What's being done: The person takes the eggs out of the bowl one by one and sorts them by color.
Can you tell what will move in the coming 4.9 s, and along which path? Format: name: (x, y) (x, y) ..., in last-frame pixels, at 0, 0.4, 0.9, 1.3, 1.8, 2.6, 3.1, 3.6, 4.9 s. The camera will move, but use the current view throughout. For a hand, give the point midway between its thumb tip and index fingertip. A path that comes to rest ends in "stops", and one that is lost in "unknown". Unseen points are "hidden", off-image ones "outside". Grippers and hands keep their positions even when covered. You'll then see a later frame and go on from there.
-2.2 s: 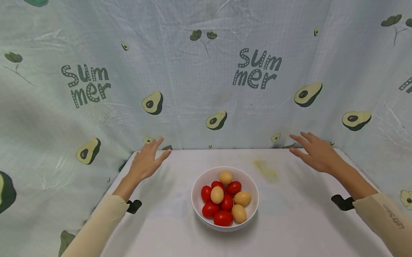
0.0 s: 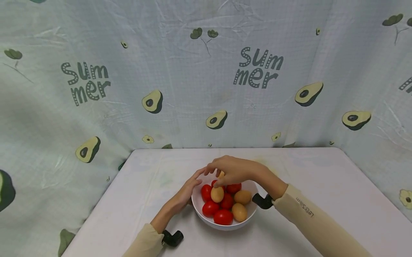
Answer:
tan egg: (218, 194) (217, 194) (217, 194) (219, 188) (233, 172) (265, 165) (268, 170) (269, 176) (267, 179)
right hand: (207, 182) (210, 195) (213, 199) (214, 191) (227, 174) (258, 166) (263, 172) (263, 177) (262, 180)

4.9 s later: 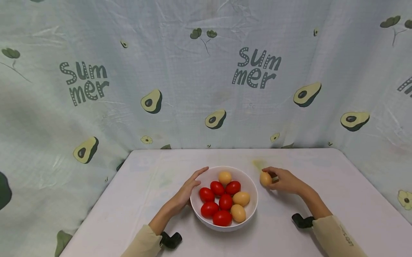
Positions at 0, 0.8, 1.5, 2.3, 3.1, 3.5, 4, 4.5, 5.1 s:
tan egg: (225, 178) (225, 178) (225, 178) (225, 178) (225, 178) (225, 176) (225, 176) (228, 171) (238, 166)
right hand: (261, 180) (260, 180) (255, 180) (240, 169) (219, 175) (218, 179) (220, 179) (222, 176) (233, 171)

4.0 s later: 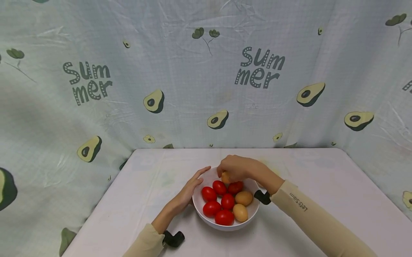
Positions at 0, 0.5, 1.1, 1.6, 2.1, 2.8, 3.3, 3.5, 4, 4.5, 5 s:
tan egg: (227, 177) (230, 172) (240, 167) (254, 164) (269, 167) (279, 172) (280, 177) stops
right hand: (221, 180) (224, 177) (234, 172) (249, 167) (263, 170) (274, 174) (274, 178) stops

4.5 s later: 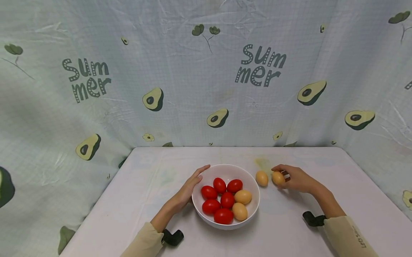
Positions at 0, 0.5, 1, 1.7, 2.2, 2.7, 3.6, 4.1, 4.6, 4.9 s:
tan egg: (243, 197) (243, 197) (243, 197) (243, 197) (243, 197) (243, 197) (243, 197) (242, 195) (242, 192) (242, 186)
right hand: (271, 179) (271, 179) (272, 173) (262, 169) (246, 173) (224, 184) (231, 196) (238, 200) (238, 197) (237, 190)

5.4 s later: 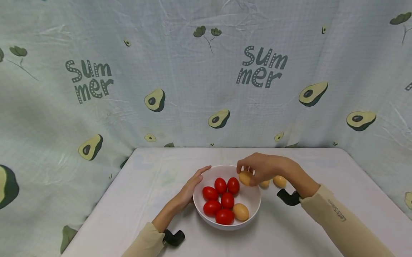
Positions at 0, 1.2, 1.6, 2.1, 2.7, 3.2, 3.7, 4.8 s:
tan egg: (247, 178) (281, 168) (292, 170) (299, 176) (300, 178) (298, 178) (297, 178) (293, 179)
right hand: (242, 181) (276, 169) (286, 170) (294, 176) (292, 178) (291, 179) (290, 179) (292, 174)

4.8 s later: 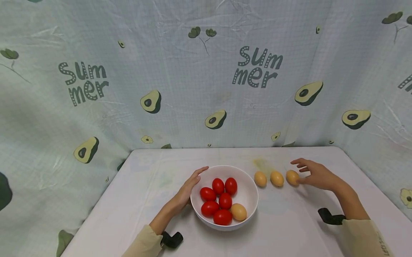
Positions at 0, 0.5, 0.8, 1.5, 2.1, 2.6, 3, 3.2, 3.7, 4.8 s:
tan egg: (239, 212) (239, 212) (239, 212) (239, 212) (239, 212) (239, 212) (239, 212) (240, 213) (243, 208) (248, 181)
right hand: (289, 173) (280, 167) (272, 168) (254, 178) (234, 190) (228, 210) (231, 213) (235, 215) (239, 214) (244, 185)

